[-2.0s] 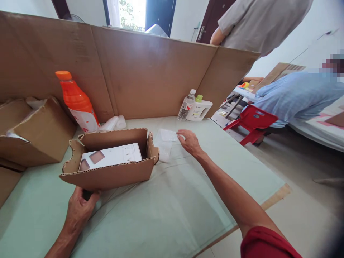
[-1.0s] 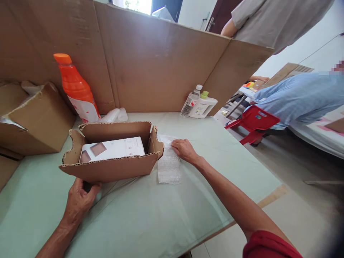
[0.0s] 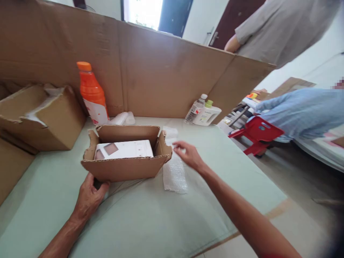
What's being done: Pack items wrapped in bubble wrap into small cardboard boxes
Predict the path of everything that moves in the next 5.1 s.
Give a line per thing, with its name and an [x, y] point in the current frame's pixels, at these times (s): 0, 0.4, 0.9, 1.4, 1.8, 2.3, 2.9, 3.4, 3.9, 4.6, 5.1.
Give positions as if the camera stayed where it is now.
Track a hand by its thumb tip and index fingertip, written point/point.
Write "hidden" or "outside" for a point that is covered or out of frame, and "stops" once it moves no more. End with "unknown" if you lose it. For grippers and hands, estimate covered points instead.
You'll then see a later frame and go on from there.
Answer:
small cardboard box holding a white carton: [128, 157] [131, 152] [126, 139] stops
bubble wrap strip: [174, 165] [174, 165] [174, 165] [174, 165] [174, 165] [174, 165] [172, 178] [169, 193] [166, 204] [163, 212] [155, 226]
left hand: [107, 180]/[101, 178] [109, 172]/[107, 162] [155, 185]/[147, 162] outside [102, 149]/[89, 134] [106, 161]/[91, 146] [156, 218]/[164, 192] [156, 207]/[157, 184] [156, 224]/[160, 204] [153, 218]/[154, 201] [149, 229]/[139, 197]
right hand: [173, 146]/[170, 143] [152, 161]/[151, 156] [180, 133]/[177, 128] [181, 123]/[182, 122] [152, 143]/[152, 139] [158, 154]/[155, 146] [176, 202]/[169, 201] [181, 233]/[174, 221] [184, 226]/[176, 218] [176, 237]/[171, 223] [168, 232]/[162, 219]

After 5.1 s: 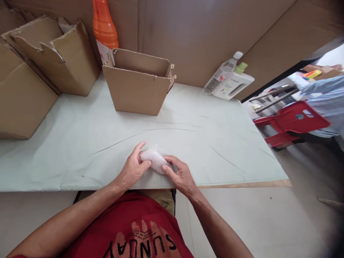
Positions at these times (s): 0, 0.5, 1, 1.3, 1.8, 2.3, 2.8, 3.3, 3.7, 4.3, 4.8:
small cardboard box holding a white carton: [139, 83] [139, 83] [139, 83] [141, 87] [131, 104] [131, 106] [145, 110] [38, 96] [26, 94] stops
bubble wrap strip: [154, 160] [155, 153] [183, 96] [172, 63] [164, 83] [158, 99] [163, 99] hidden hidden hidden hidden
left hand: [150, 160]/[145, 142] [151, 159]/[150, 138] [125, 89]/[128, 60] [119, 86]/[131, 72] [107, 112]/[119, 96] [98, 128]/[85, 107] [122, 149]/[109, 126] [61, 142]/[32, 129] [65, 144]/[44, 132] [75, 164]/[80, 155] [74, 164]/[79, 156]
right hand: [164, 165]/[161, 158] [164, 151]/[164, 147] [191, 89]/[190, 89] [180, 56]/[181, 58] [159, 94]/[159, 98] [170, 118]/[172, 108] [160, 120]/[162, 119] [87, 108]/[86, 96] [86, 129]/[81, 122] [114, 189]/[108, 175] [147, 148]/[147, 137]

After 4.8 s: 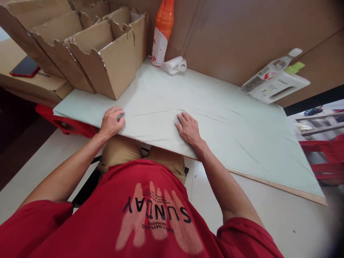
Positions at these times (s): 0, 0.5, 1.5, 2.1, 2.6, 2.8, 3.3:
left hand: [122, 118]/[125, 114] [122, 118]/[125, 115] [125, 115]/[129, 111] [140, 94]/[146, 91] [142, 96]/[147, 92] stops
right hand: [177, 123]/[178, 115] [176, 123]/[177, 116] [179, 127]/[178, 121] [127, 23]/[123, 29] [128, 46]/[125, 53] [125, 40]/[124, 47] [191, 27]/[190, 24]

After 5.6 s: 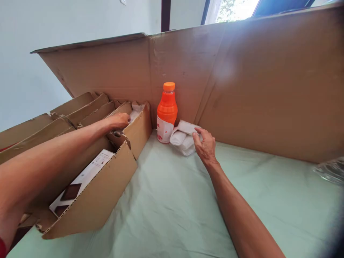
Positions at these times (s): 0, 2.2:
long bubble wrap sheet: [134, 113] [194, 143]
left hand: [129, 127]/[130, 125] [109, 122]/[105, 120]

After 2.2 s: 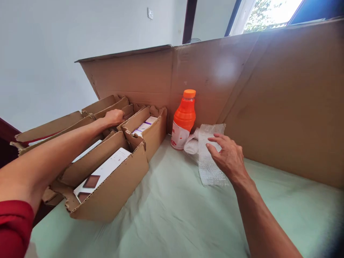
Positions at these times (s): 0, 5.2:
right hand: [208, 143]/[206, 140] [223, 151]/[222, 147]

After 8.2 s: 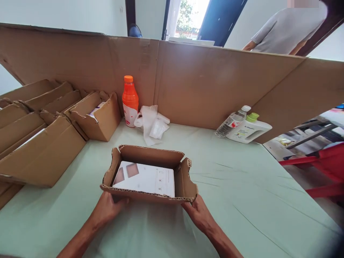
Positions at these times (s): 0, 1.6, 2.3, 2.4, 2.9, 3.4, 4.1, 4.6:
small cardboard box holding a white carton: [148, 178] [141, 159] [145, 157] [148, 149] [147, 146] stops
folded bubble wrap piece: [158, 130] [190, 181] [188, 168] [188, 168] [184, 176] [187, 180] [179, 241] [183, 229]
left hand: [128, 193]/[128, 177] [121, 175]/[116, 162] [124, 178]/[120, 167] [129, 166]/[125, 157] [119, 233]/[120, 196] outside/[118, 226] [158, 238]/[163, 213] [166, 251]/[170, 223]
right hand: [179, 193]/[172, 187] [192, 187]/[190, 179] [177, 179]/[175, 165] [173, 171]/[171, 162] [185, 196]/[182, 186] [187, 202]/[181, 195] [187, 247]/[182, 235] [181, 250]/[173, 237]

